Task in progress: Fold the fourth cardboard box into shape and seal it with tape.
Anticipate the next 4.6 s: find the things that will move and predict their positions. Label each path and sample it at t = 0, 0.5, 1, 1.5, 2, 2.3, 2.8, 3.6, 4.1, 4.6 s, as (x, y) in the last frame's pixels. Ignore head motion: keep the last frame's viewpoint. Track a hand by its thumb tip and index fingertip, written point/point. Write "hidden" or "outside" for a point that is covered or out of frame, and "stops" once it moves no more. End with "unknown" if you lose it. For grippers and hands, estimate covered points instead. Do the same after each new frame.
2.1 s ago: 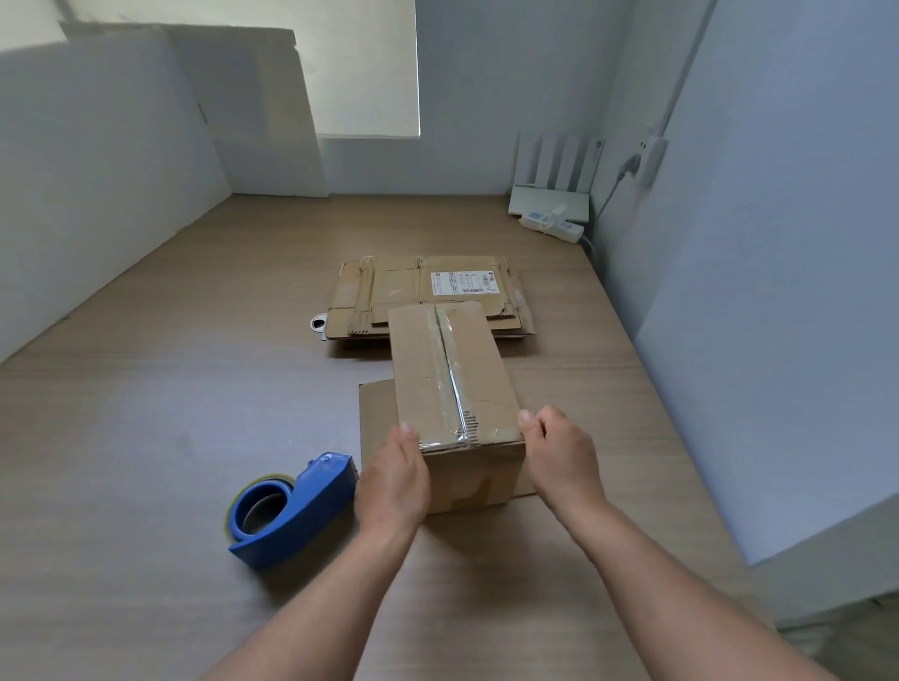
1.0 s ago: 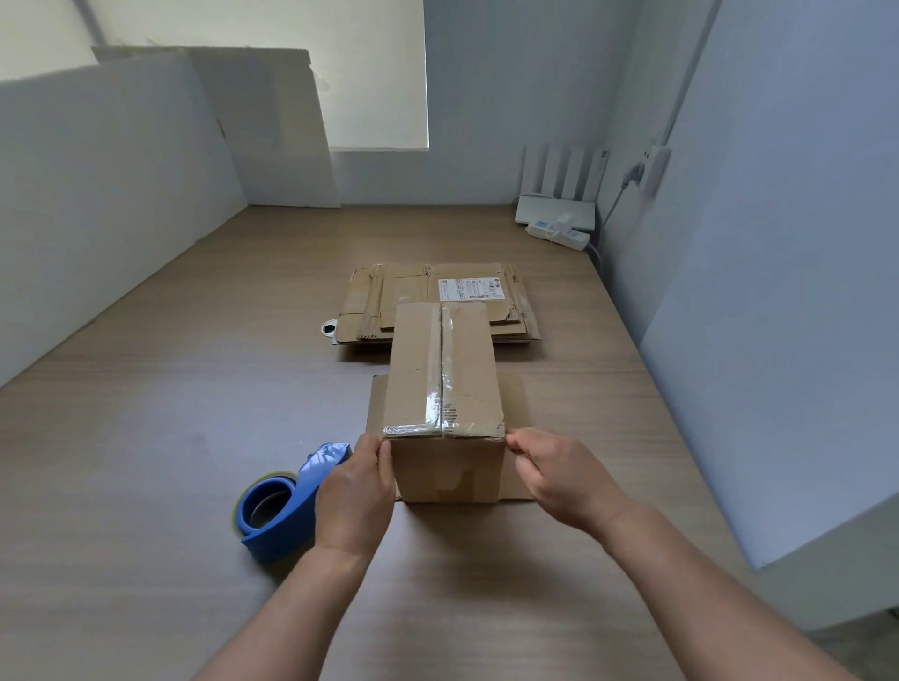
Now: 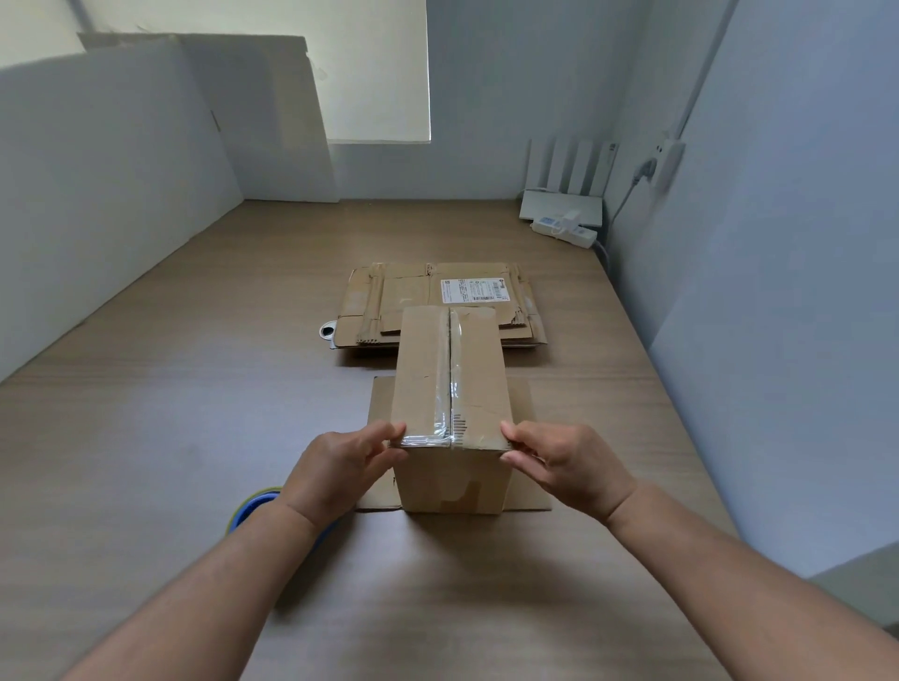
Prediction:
tall brown cardboard box: (452, 413) (503, 424) (539, 464) (505, 485) (477, 442) (464, 416) stops
blue tape dispenser: (257, 508) (257, 508) (257, 508) (257, 508) (257, 508) (310, 500) (309, 500) (403, 462) (375, 454) (307, 467)
left hand: (403, 457)/(396, 432) (494, 465)/(485, 421) (473, 418)/(403, 378) (464, 473)/(411, 475) (424, 440)/(413, 426) (331, 499)/(303, 479) (319, 504)/(297, 512) (390, 489)/(404, 459) (355, 468)/(368, 458) (321, 457)/(305, 459)
right hand: (504, 453)/(504, 434) (524, 427)/(568, 369) (615, 425)/(637, 369) (532, 429)/(554, 422) (478, 421)/(529, 369) (485, 484)/(486, 413) (494, 471)/(483, 419) (477, 416)/(476, 414) (509, 401)/(510, 411) (577, 437)/(575, 455)

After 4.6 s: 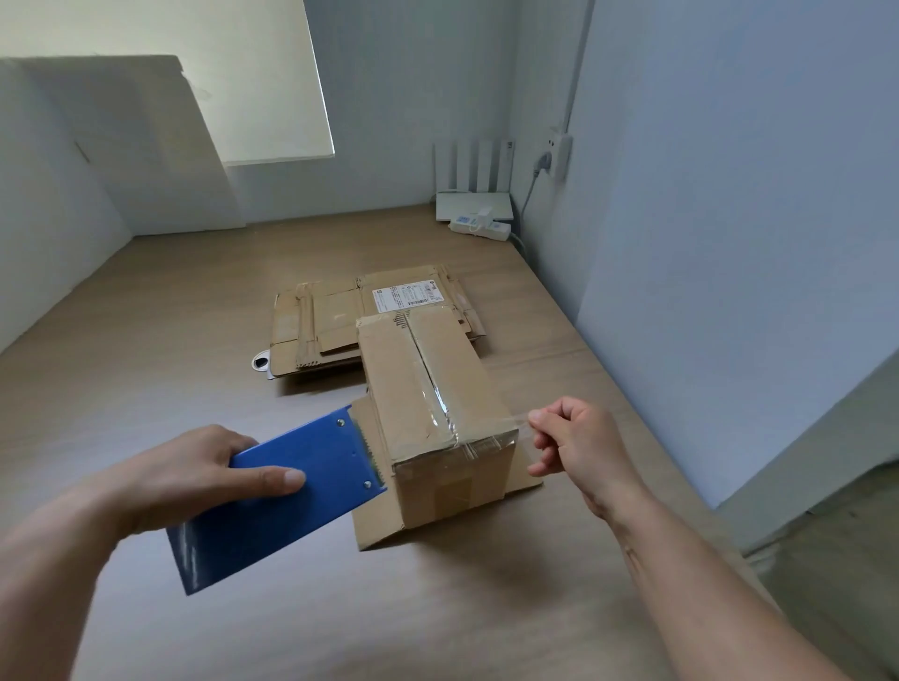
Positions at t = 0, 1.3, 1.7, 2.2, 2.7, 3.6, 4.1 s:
tall brown cardboard box: (435, 418) (435, 418) (435, 418) (435, 418) (415, 413) (426, 411) (423, 403)
blue tape dispenser: (281, 498) (270, 500) (285, 508) (285, 542) (266, 548) stops
left hand: (295, 484)/(270, 495) (292, 486)/(276, 507) (329, 473)/(293, 494) (282, 526)/(263, 518) (394, 452)/(383, 436) (432, 454)/(379, 468) (367, 450)/(378, 464)
right hand: (533, 413)/(535, 429) (506, 423)/(510, 456) (499, 418)/(502, 448) (491, 411)/(497, 438) (485, 407)/(491, 427) (455, 442)/(497, 416) (486, 420)/(490, 429)

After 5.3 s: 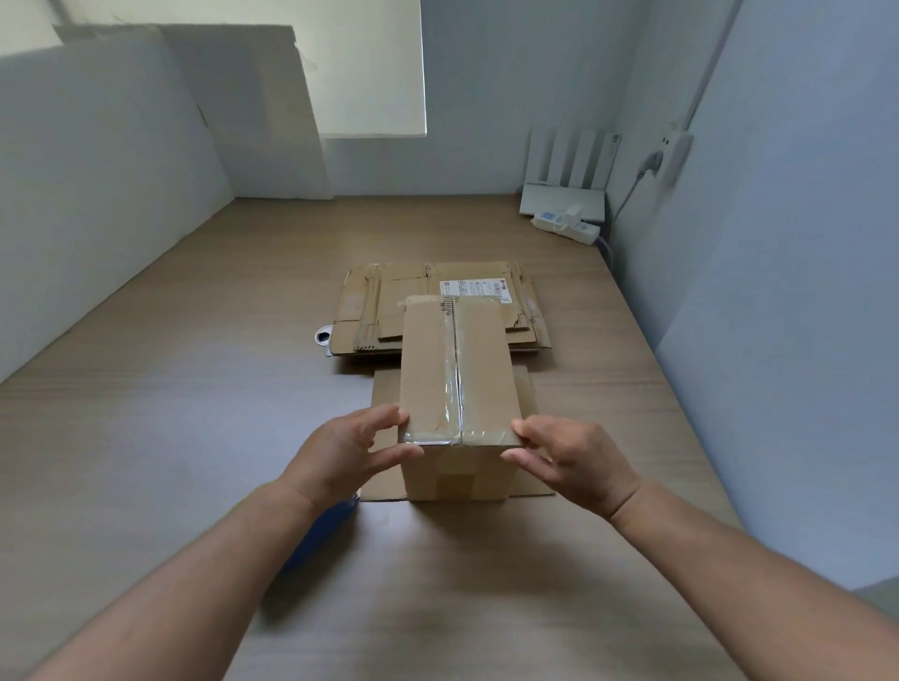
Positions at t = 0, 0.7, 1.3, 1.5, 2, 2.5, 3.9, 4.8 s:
tall brown cardboard box: (459, 402) (458, 397) (471, 485) (469, 433) (464, 421) (452, 445) (449, 474) (475, 528)
left hand: (426, 449)/(410, 418) (431, 402)/(407, 373) (426, 387)/(426, 385) (397, 331)/(426, 351) (416, 474)/(410, 387) (368, 419)/(378, 431) (366, 450)/(378, 460) (354, 521)/(375, 501)
right hand: (511, 439)/(521, 430) (502, 365)/(509, 367) (520, 369)/(507, 412) (512, 347)/(515, 343) (517, 395)/(509, 411) (515, 419)/(514, 434) (543, 447)/(550, 469) (547, 404)/(558, 395)

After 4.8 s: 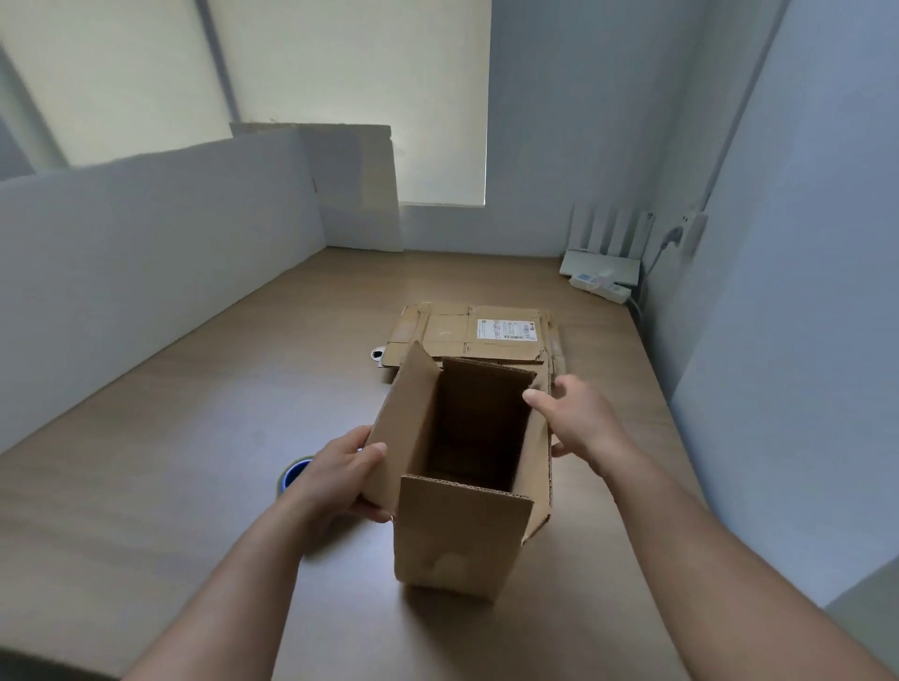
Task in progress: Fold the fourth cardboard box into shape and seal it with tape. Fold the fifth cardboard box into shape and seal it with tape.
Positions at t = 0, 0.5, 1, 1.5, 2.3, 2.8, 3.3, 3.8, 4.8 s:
tall brown cardboard box: (465, 475) (409, 412) (18, 584) hidden hidden hidden hidden hidden hidden
left hand: (380, 445)/(396, 440) (325, 407)/(335, 427) outside unknown
right hand: (529, 389)/(542, 390) (470, 349)/(472, 365) (139, 460)/(156, 471) outside unknown

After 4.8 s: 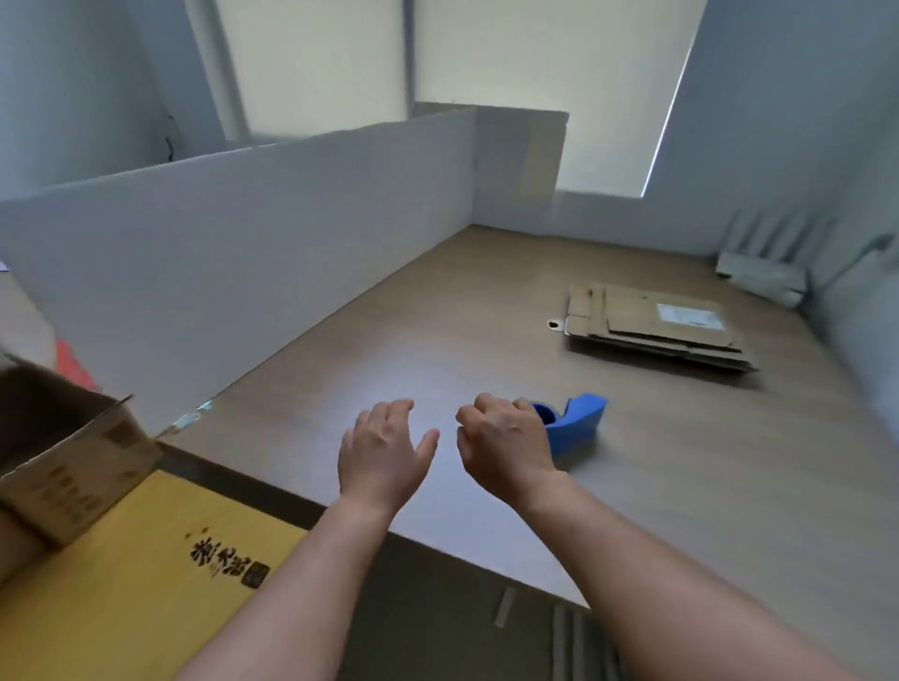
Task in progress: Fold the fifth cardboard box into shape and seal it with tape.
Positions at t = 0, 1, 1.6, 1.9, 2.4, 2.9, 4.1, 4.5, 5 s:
small cardboard box with white label: (669, 317) (669, 317) (668, 312) (685, 295) (696, 327) (741, 408) (743, 422) (760, 450) (713, 432)
left hand: (436, 422)/(411, 395) (631, 328)/(612, 307) (645, 336)/(616, 310) (649, 294)/(644, 294) (640, 318)/(647, 326) (693, 369)/(672, 354) (710, 393)/(684, 361) (726, 428)/(702, 395) (673, 409)/(655, 384)
right hand: (472, 444)/(476, 443) (718, 360)/(714, 364) (694, 342)/(722, 318) (727, 317)/(731, 294) (764, 343)/(775, 348) (815, 396)/(821, 392) (779, 403)/(782, 378) (799, 440)/(799, 417) (749, 421)/(744, 398)

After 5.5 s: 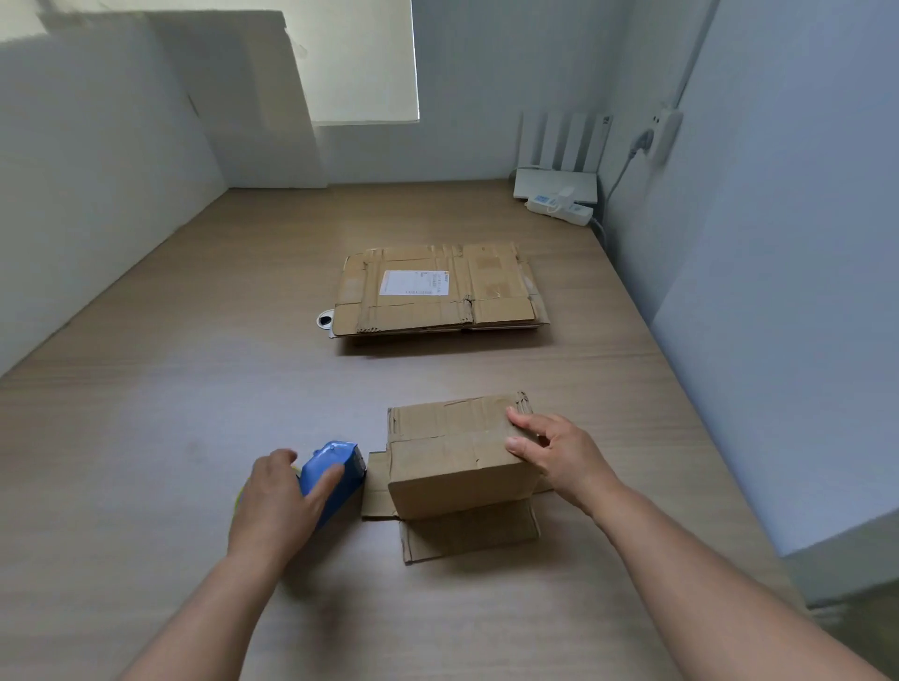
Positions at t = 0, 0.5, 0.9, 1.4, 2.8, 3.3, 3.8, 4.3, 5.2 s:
blue tape dispenser: (330, 475) (323, 420) (420, 429) (427, 436) (379, 427) (397, 429) (401, 432) (400, 426) (308, 481)
small cardboard box with white label: (461, 468) (459, 469) (469, 479) (479, 474) (479, 474) (479, 474) (479, 474) (476, 475) (440, 471)
left hand: (332, 463)/(295, 462) (335, 431)/(312, 431) (414, 452)/(412, 430) (421, 459)/(412, 433) (417, 417)/(379, 409) (439, 422)/(400, 412) (443, 424)/(407, 412) (440, 419)/(400, 412) (324, 469)/(295, 464)
right hand: (506, 437)/(506, 405) (506, 436)/(505, 404) (505, 436)/(506, 404) (489, 410)/(486, 373) (545, 404)/(539, 407) (557, 418)/(549, 418) (536, 430)/(547, 451) (523, 409)/(528, 437) (513, 411)/(518, 438)

